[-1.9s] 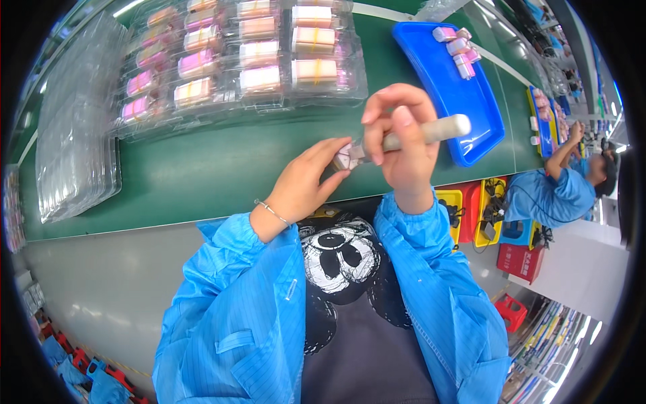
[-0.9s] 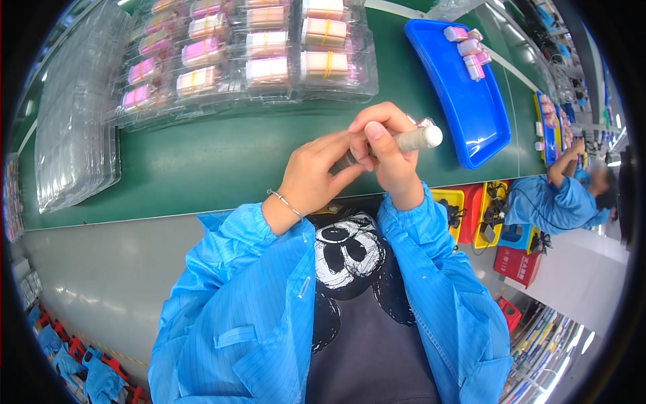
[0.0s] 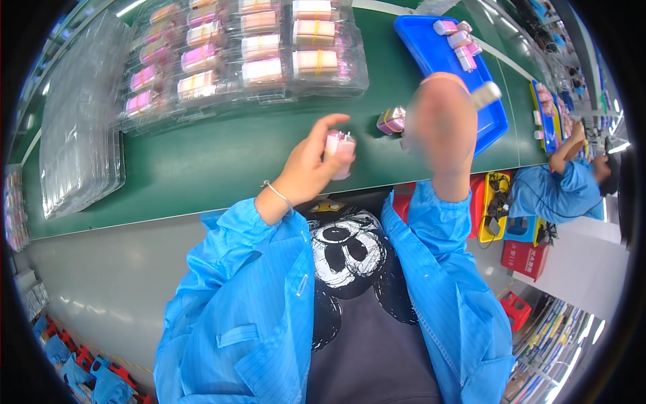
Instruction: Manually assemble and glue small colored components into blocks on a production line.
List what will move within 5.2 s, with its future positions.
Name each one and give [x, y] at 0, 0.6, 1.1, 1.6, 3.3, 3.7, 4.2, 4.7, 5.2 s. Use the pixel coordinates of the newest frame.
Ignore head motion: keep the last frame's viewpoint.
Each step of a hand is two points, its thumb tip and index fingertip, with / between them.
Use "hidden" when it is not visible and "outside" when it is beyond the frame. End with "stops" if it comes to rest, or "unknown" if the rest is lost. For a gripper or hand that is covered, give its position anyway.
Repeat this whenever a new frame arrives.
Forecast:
metal tool with white taped handle: [466, 105] [375, 121] [441, 165] [473, 196] [347, 2] [350, 68] [375, 60] [383, 63] [409, 132]
banded white block with pink edges: [340, 153] [331, 149] [404, 147] [461, 145] hidden hidden hidden [252, 10] [252, 10]
banded white and pink block: [392, 121] [392, 121] [392, 121] [410, 121] hidden hidden hidden hidden [245, 35]
banded white and pink block: hidden [421, 121] [421, 121] [422, 123] hidden hidden hidden hidden [246, 61]
banded cream and pink block: [315, 62] [315, 62] [315, 62] [315, 62] [315, 62] [314, 68] [330, 65] [334, 68] [372, 132]
left hand: [346, 153]/[345, 118] [277, 116]/[328, 106] [348, 149]/[341, 107] [412, 149]/[426, 110] [266, 5]/outside [293, 28]/outside [265, 28]/[264, 9] [272, 50]/[272, 22] [365, 168]/[363, 105]
right hand: [438, 89]/[422, 85] [344, 140]/[344, 135] [424, 164]/[419, 153] [463, 162]/[466, 166] [323, 18]/[322, 3] [331, 88]/[338, 61] [346, 69]/[352, 65] [350, 71]/[352, 61] [374, 155]/[370, 114]

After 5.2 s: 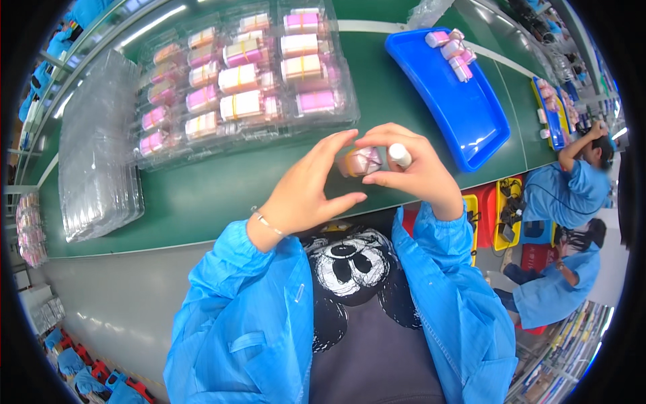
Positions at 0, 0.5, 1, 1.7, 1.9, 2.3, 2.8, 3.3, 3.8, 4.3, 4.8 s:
metal tool with white taped handle: [400, 157] [418, 171] [395, 169] [396, 174] [396, 176] [396, 179] [453, 162] [392, 137] [397, 127] stops
banded cream and pink block: [362, 162] [344, 174] [347, 174] [350, 173] [351, 173] [352, 172] [346, 170] [301, 141] [303, 106] hidden hidden
left hand: [361, 194]/[354, 134] [356, 185]/[345, 163] [358, 185]/[343, 164] [358, 184]/[344, 166] [357, 184]/[344, 165] [356, 184]/[345, 165] [357, 184]/[349, 154] [239, 110]/[316, 107] [319, 112]/[306, 90] [328, 114]/[330, 67] [413, 65]/[410, 50]
right hand: [368, 181]/[361, 143] [426, 155]/[404, 151] [382, 151]/[369, 159] [380, 150]/[381, 174] [381, 155]/[380, 179] [383, 161]/[384, 179] [477, 136]/[456, 158] [384, 143]/[387, 130] [396, 123]/[408, 92] [466, 64]/[490, 51] [444, 66]/[469, 47]

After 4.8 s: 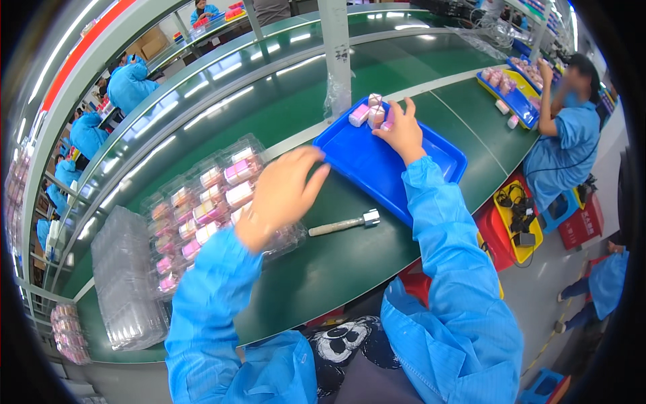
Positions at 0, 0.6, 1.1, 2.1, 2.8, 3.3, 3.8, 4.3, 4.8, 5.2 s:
pink and white block with crossed end: [359, 115] [368, 113] [374, 112] [270, 294] [256, 305] [253, 304] [246, 304] [235, 304] stops
pink and white block with crossed end: [376, 117] [376, 117] [383, 115] [278, 310] [266, 315] [266, 315] [266, 315] [266, 315] [269, 305] [276, 306]
peach and white block with crossed end: [374, 101] [374, 101] [379, 97] [260, 278] stops
pink and white block with crossed end: [392, 117] [397, 119] [395, 116] [285, 285] [289, 281] [289, 281] [289, 281] [289, 281] [293, 274] [295, 267]
magenta and white block with crossed end: [389, 123] [388, 127] [393, 126] [299, 295] [317, 274] [334, 261] [339, 253] [326, 255] stops
left hand: [322, 172]/[319, 157] [360, 125]/[349, 109] [377, 133]/[373, 88] [297, 302]/[261, 274] [269, 309]/[247, 296] [265, 307]/[247, 294] [257, 306]/[242, 293] [257, 323]/[236, 314] [290, 303]/[271, 288] [298, 305]/[278, 288]
right hand: [377, 134]/[389, 101] [377, 137]/[398, 95] [375, 126]/[396, 99] [299, 309]/[273, 288] [309, 272]/[309, 261] [322, 260]/[323, 243] [333, 264]/[334, 243] [332, 259]/[336, 232] [292, 283]/[291, 261] [305, 273]/[301, 249]

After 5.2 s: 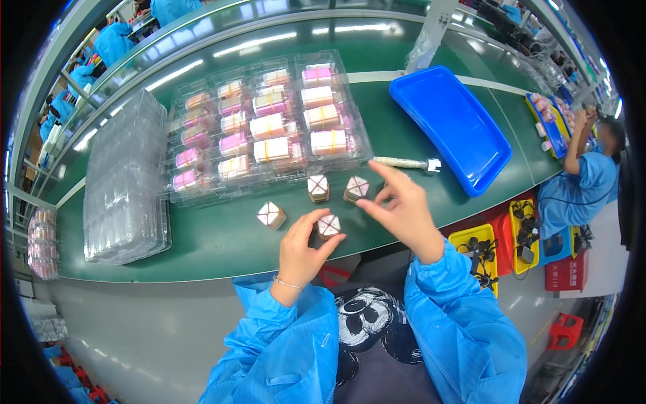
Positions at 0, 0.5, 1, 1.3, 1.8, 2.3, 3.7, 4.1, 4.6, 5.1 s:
metal tool with white taped handle: [406, 163] [403, 158] [473, 172] [389, 209] [413, 203] [418, 204] [356, 220] [359, 221] [364, 220] hidden
pink and white block with crossed end: [328, 226] [336, 229] [337, 233] [342, 231] [342, 231] [340, 229] [339, 236] [336, 236] [332, 242] [331, 243]
left hand: [338, 236]/[325, 210] [352, 236]/[339, 213] [350, 241]/[340, 218] [359, 236]/[344, 215] [357, 237]/[345, 214] [356, 237]/[344, 213] [352, 247]/[345, 221] [354, 247]/[346, 219] [356, 241]/[345, 217] [354, 242]/[344, 218]
right hand: [368, 198]/[371, 171] [412, 167]/[406, 153] [464, 162]/[464, 158] [370, 206]/[359, 211] [408, 186]/[395, 196] [421, 180]/[407, 194] [342, 210]/[340, 215] [342, 216]/[350, 224] [341, 207]/[359, 221] unknown

